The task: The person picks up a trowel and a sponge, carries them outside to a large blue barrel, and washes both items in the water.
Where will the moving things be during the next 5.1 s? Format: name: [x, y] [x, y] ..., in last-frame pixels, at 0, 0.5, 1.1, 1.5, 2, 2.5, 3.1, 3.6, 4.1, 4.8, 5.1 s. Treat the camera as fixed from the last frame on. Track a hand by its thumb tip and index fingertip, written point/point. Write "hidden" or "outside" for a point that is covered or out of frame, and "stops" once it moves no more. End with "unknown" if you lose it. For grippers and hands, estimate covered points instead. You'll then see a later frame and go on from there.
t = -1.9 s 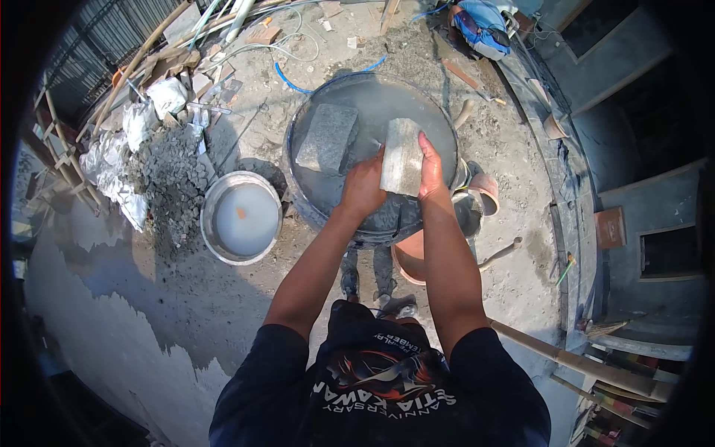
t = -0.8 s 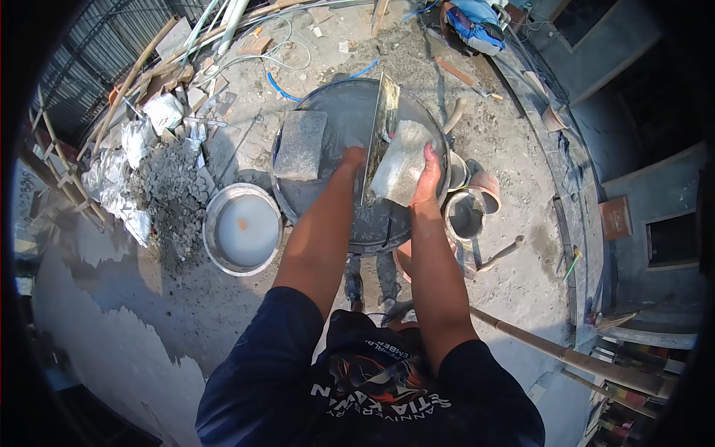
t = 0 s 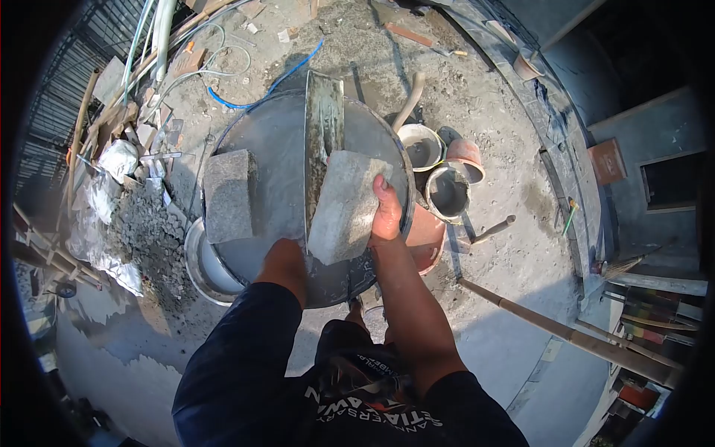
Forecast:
pale grey rectangular sponge: [347, 207] [345, 205] [342, 197] [327, 204] [333, 204] [321, 218] [330, 199] [308, 182] [477, 383] [535, 445] [535, 446]
flat cement-stained plastering trowel: [324, 151] [325, 153] [323, 155] [337, 151] [321, 165] [305, 185] [297, 170] [254, 119] [488, 366] [559, 435] [552, 446]
left hand: [316, 196]/[306, 198] [308, 199]/[307, 203] [336, 181]/[342, 186] [296, 161]/[311, 163] [297, 188]/[292, 165] [326, 233]/[305, 207] [327, 213]/[295, 205] [305, 187]/[278, 184] outside outside/[542, 438] outside/[544, 445]
right hand: [381, 177]/[349, 164] [380, 176]/[348, 163] [374, 169]/[347, 162] [353, 177]/[329, 170] [355, 181]/[342, 171] [348, 182]/[332, 182] [354, 171]/[339, 187] [332, 280]/[336, 261] [484, 378]/[495, 367] outside outside/[524, 446]

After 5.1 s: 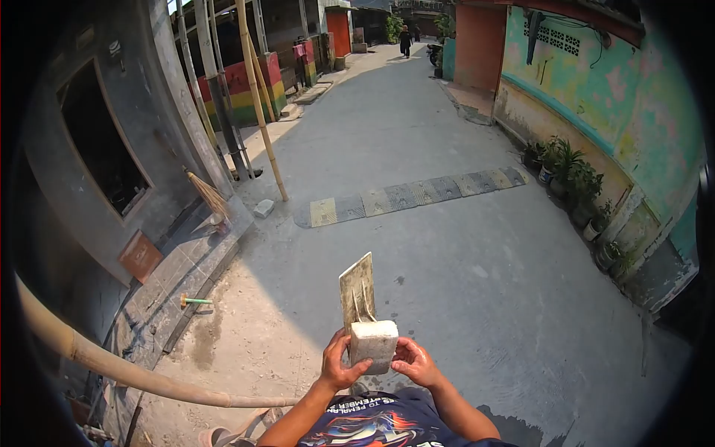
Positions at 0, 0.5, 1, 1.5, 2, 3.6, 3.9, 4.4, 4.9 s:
pale grey rectangular sponge: [373, 345] [369, 267] [396, 184] [465, 262] [416, 195] hidden hidden [301, 100] [287, 95]
flat cement-stained plastering trowel: [359, 304] [367, 233] [386, 161] [467, 257] [418, 187] hidden hidden [301, 98] [287, 94]
left hand: [371, 361]/[360, 337] [365, 274]/[360, 258] [393, 189]/[379, 179] [318, 232]/[307, 235] [341, 96]/[337, 83] unknown
right hand: [391, 366]/[390, 343] [374, 286]/[384, 260] [400, 188]/[403, 181] [453, 258]/[465, 262] [414, 197]/[423, 196] unknown

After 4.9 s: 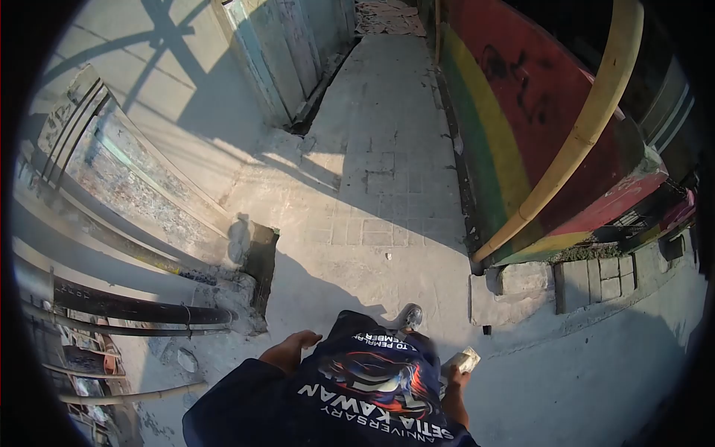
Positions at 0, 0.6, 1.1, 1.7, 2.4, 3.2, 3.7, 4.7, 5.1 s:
pale grey rectangular sponge: [457, 367] [470, 290] [447, 251] [417, 202] [377, 162] [373, 163] [401, 138] [467, 130] [423, 216]
flat cement-stained plastering trowel: [466, 361] [467, 275] [487, 307] [414, 187] [373, 153] [377, 153] [412, 127] [475, 121] [417, 210]
left hand: [322, 334]/[317, 339] [334, 314]/[334, 318] [338, 279]/[339, 285] [287, 248]/[288, 255] [286, 263]/[289, 272] [261, 223]/[263, 224] [275, 157]/[276, 159] [358, 145]/[356, 148] [411, 112]/[410, 114]
right hand: [453, 362]/[461, 361] [468, 296]/[479, 287] [479, 318]/[491, 318] [415, 200]/[426, 196] [375, 158]/[383, 158] [370, 162]/[385, 164] [398, 136]/[408, 140] [464, 130]/[474, 137] [428, 206]/[425, 228]

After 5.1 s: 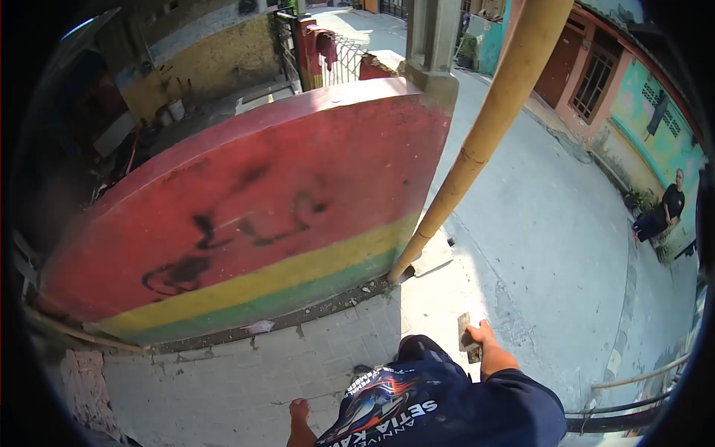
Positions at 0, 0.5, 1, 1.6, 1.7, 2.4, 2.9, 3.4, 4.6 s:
pale grey rectangular sponge: [474, 329] [475, 385] [509, 358] [549, 342] [554, 339] [585, 323] [585, 325] [608, 319] [643, 323]
flat cement-stained plastering trowel: [469, 337] [482, 378] [521, 352] [558, 338] [563, 335] [591, 321] [588, 328] [610, 323] [644, 327]
left hand: [307, 400]/[309, 399] [355, 327]/[354, 327] [469, 265]/[467, 263] [473, 247]/[468, 246] [483, 242]/[479, 241] [568, 248]/[564, 247] [574, 244]/[571, 245] [619, 254]/[617, 254] [654, 283]/[652, 283]
right hand: [467, 329]/[480, 322] [475, 379]/[479, 387] [511, 356]/[512, 362] [473, 356]/[464, 366] [475, 350]/[465, 358] [587, 320]/[584, 329] [590, 319]/[581, 332] [611, 314]/[605, 325] [645, 319]/[640, 327]

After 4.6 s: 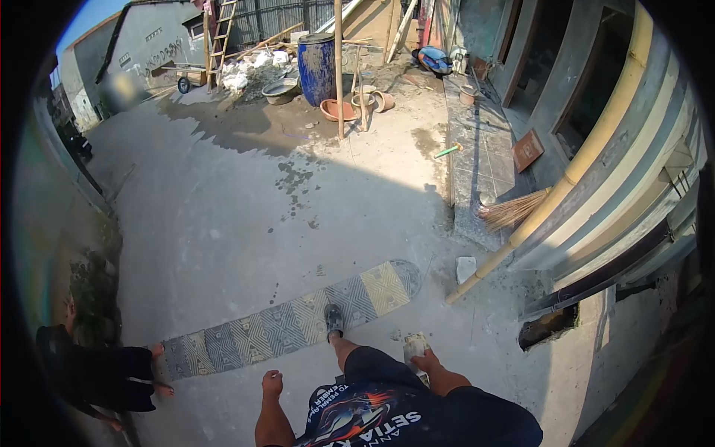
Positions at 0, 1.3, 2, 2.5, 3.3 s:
pale grey rectangular sponge: [417, 355] [346, 213] [312, 90] [294, 67] [295, 36]
flat cement-stained plastering trowel: [416, 343] hidden [312, 85] [296, 62] [298, 32]
left hand: [281, 375]/[279, 373] [236, 196]/[236, 200] [255, 145]/[254, 149] [276, 77]/[277, 77] [293, 41]/[293, 35]
right hand: [411, 359]/[423, 351] [340, 208]/[351, 217] [310, 89]/[317, 90] [292, 67]/[298, 68] [295, 36]/[300, 38]

